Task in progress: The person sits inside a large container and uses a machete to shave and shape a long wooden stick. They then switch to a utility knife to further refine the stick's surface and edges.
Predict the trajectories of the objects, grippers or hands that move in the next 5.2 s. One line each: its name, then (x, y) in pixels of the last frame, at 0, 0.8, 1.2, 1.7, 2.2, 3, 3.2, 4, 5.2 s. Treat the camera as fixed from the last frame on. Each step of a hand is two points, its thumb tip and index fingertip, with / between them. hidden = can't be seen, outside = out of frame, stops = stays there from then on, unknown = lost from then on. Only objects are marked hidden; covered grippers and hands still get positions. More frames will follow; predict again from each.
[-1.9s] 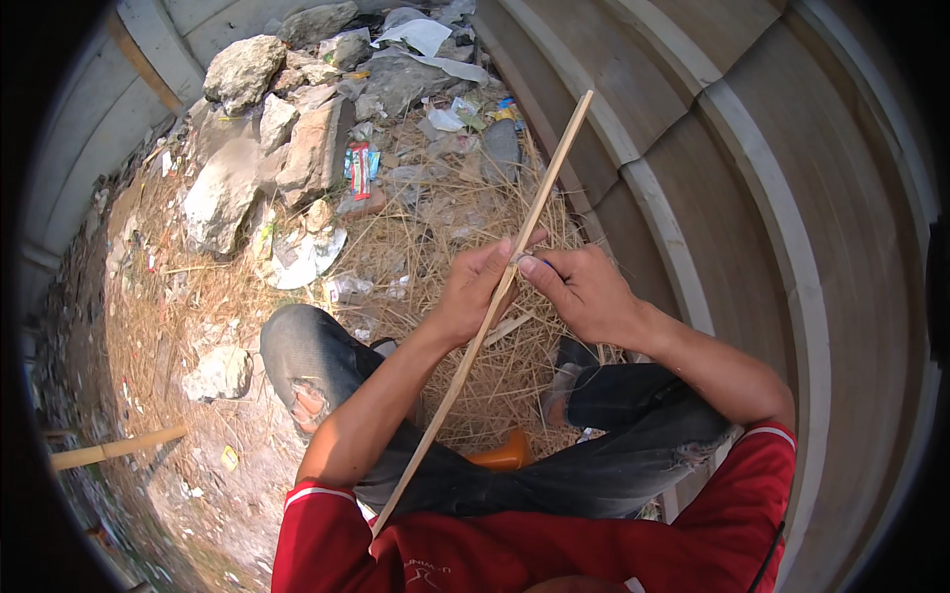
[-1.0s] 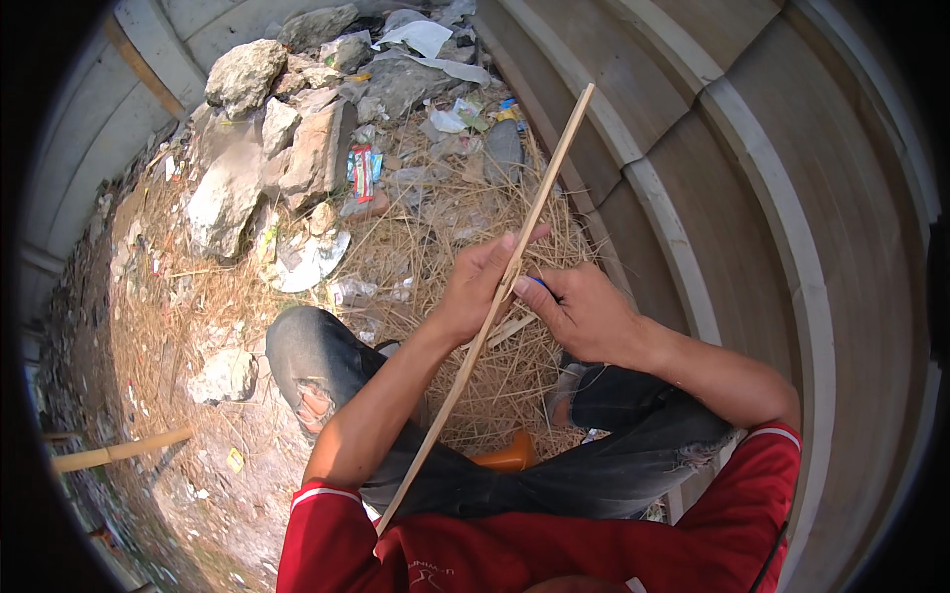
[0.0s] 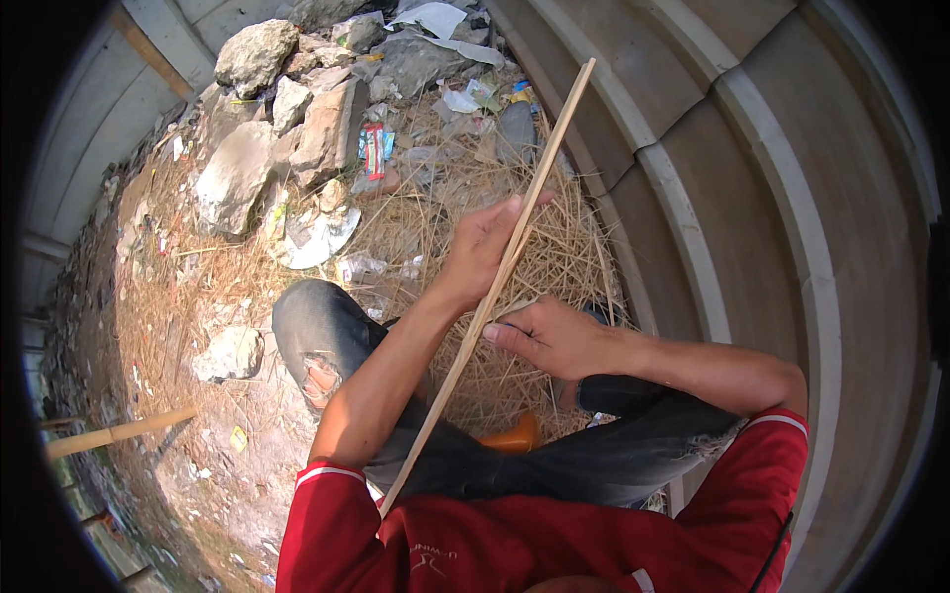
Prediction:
long flat wooden stick: (500, 279) (497, 289) (490, 282) (497, 282) (494, 287) (455, 251) (474, 265) (545, 272) (578, 235)
blue utility knife: hidden hidden (507, 321) (506, 327) (504, 332) (607, 262) (635, 192) (660, 157) (653, 267)
left hand: (517, 201)/(545, 200) (522, 196)/(552, 199) (513, 185)/(535, 185) (521, 191)/(549, 194) (518, 186)/(541, 190) (468, 158)/(497, 163) (492, 180)/(518, 189) (564, 263)/(575, 244) (618, 230)/(609, 196)
right hand: (490, 338)/(517, 353) (490, 326)/(533, 351) (487, 331)/(512, 334) (482, 325)/(533, 351) (475, 344)/(515, 350) (594, 282)/(623, 274) (618, 200)/(633, 201) (626, 136)/(631, 155) (625, 244)/(620, 267)

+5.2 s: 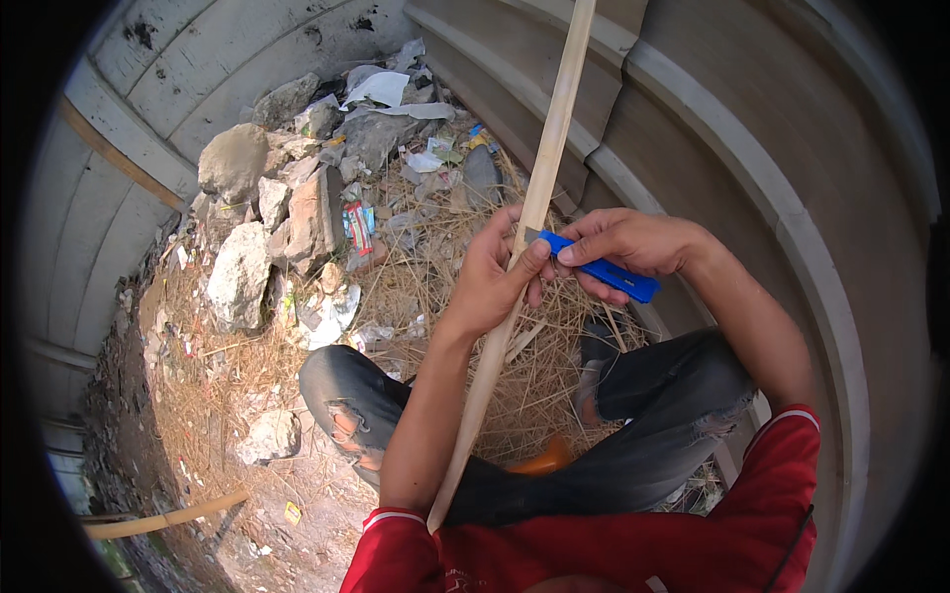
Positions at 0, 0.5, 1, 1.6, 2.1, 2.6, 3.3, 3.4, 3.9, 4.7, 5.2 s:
long flat wooden stick: (520, 259) (517, 284) (480, 297) (485, 296) (475, 301) (477, 317) (491, 309) (495, 310) (498, 306) (486, 300) (486, 299)
blue utility knife: (597, 267) (586, 287) (519, 275) (552, 230) (545, 267) (552, 258) (550, 293) (564, 300) (570, 299) (550, 312) (531, 294)
left hand: (550, 244)/(543, 214) (550, 273)/(542, 260) (510, 277)/(500, 282) (509, 272)/(507, 281) (501, 269)/(495, 254) (512, 271)/(500, 253) (530, 294)/(514, 253) (533, 298)/(518, 252) (533, 285)/(525, 244) (504, 282)/(511, 264) (511, 277)/(508, 282)
right hand: (560, 254)/(567, 277) (550, 275)/(567, 295) (512, 281)/(533, 299) (524, 214)/(532, 233) (534, 285)/(529, 266) (554, 270)/(548, 243) (529, 304)/(539, 304) (536, 309)/(552, 317) (534, 296)/(555, 309) (524, 300)/(532, 319) (521, 306)/(525, 323)

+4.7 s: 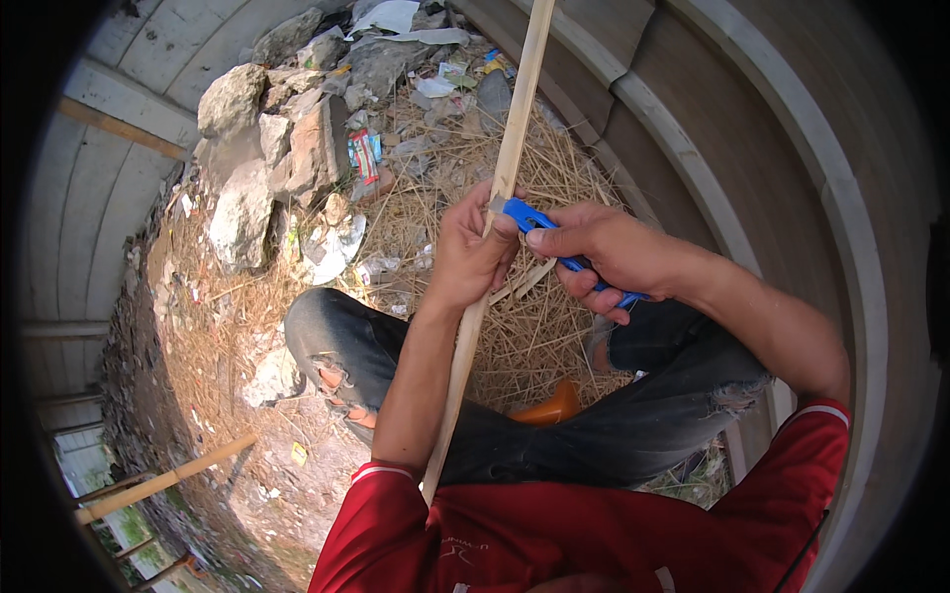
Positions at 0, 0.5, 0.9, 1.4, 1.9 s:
blue utility knife: (566, 254) (544, 231) (583, 239) (600, 232) (558, 243)
left hand: (513, 214)/(523, 194) (521, 209)/(519, 214) (524, 215)/(520, 224) (540, 225)/(535, 213) (526, 214)/(518, 217)
right hand: (535, 237)/(544, 260) (532, 244)/(536, 263) (547, 235)/(559, 252) (570, 234)/(587, 251) (534, 239)/(541, 256)

